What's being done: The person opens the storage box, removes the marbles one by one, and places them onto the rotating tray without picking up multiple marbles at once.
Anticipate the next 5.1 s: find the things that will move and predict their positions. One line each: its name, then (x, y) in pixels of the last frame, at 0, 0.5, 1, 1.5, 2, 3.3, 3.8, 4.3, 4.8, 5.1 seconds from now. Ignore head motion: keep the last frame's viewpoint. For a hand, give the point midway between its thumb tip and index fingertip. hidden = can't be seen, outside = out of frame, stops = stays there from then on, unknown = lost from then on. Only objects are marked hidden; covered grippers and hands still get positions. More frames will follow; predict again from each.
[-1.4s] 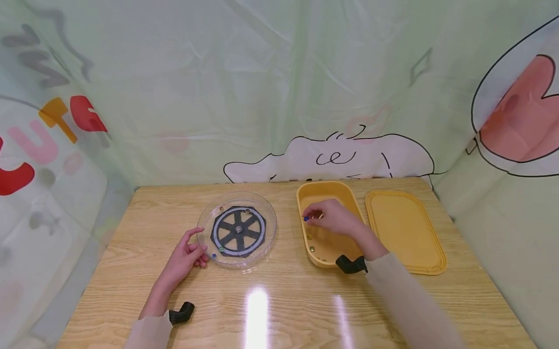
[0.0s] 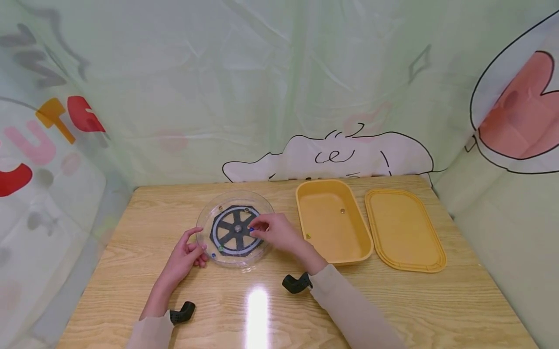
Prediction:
dark blue marble: (252, 230) (236, 229) stops
yellow-green glass marble: (307, 236) (307, 236) (307, 236) (307, 236) (307, 236) (310, 232) (309, 231) (309, 224) (296, 213) (284, 213)
right hand: (263, 231) (263, 228) (284, 213) (312, 212) (323, 234) (322, 233) (322, 232) (322, 225) (309, 216) (297, 215)

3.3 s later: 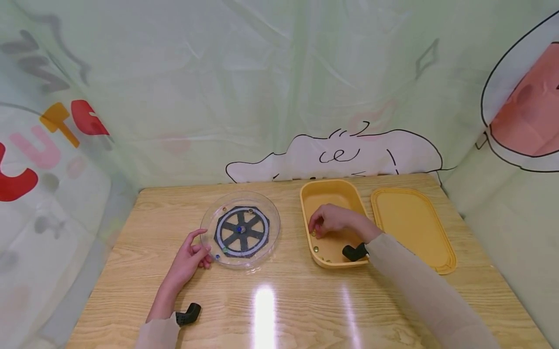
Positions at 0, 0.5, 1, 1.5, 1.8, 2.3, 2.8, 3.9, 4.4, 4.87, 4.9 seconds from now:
yellow-green glass marble: (314, 234) (314, 232) (313, 226) (300, 214) (288, 214) (269, 222) (256, 232) hidden hidden hidden hidden
right hand: (327, 234) (327, 233) (327, 226) (313, 217) (302, 216) (282, 223) (270, 232) (294, 213) (320, 207) (329, 233) (330, 236)

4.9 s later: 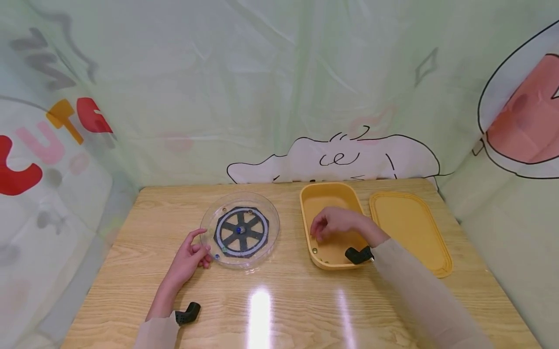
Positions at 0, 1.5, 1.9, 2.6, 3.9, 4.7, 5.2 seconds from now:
clear glass marble: (314, 250) (313, 242) (313, 240) (315, 236) (268, 221) hidden hidden
right hand: (329, 237) (326, 243) (327, 242) (328, 236) (280, 223) (280, 222) (318, 207)

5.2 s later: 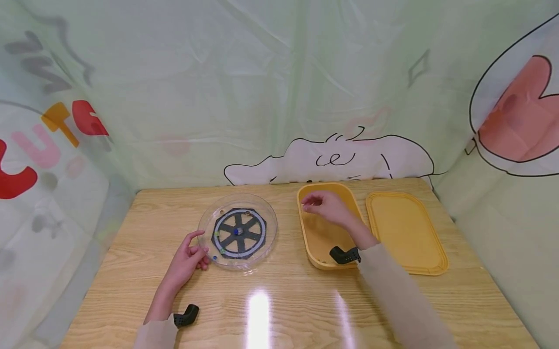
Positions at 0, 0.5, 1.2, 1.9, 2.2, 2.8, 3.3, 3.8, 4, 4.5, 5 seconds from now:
clear amber-tinted marble: hidden hidden hidden hidden hidden (319, 212) (311, 221) stops
right hand: (315, 207) (334, 209) (337, 208) (345, 214) (342, 214) (333, 214) (323, 221) stops

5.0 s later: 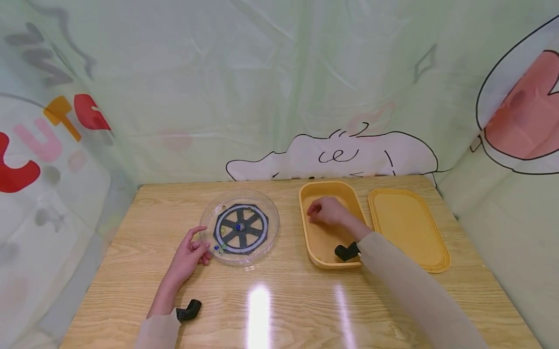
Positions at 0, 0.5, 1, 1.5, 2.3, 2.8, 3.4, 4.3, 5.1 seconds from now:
clear amber-tinted marble: (310, 217) (310, 206) (294, 204) (270, 216) hidden hidden hidden hidden hidden
right hand: (322, 217) (322, 206) (306, 204) (283, 216) (277, 221) (306, 212) (326, 231) (330, 252) (331, 253)

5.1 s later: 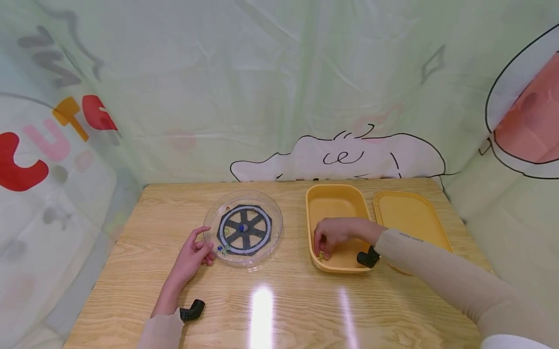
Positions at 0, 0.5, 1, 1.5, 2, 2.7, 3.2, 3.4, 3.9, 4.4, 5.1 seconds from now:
yellow glass marble: (321, 253) (320, 246) (319, 233) (309, 225) (286, 218) (263, 226) (214, 245) stops
right hand: (335, 256) (334, 248) (333, 235) (322, 226) (299, 219) (276, 227) (277, 228) (281, 225) (306, 214) (326, 226) (336, 256)

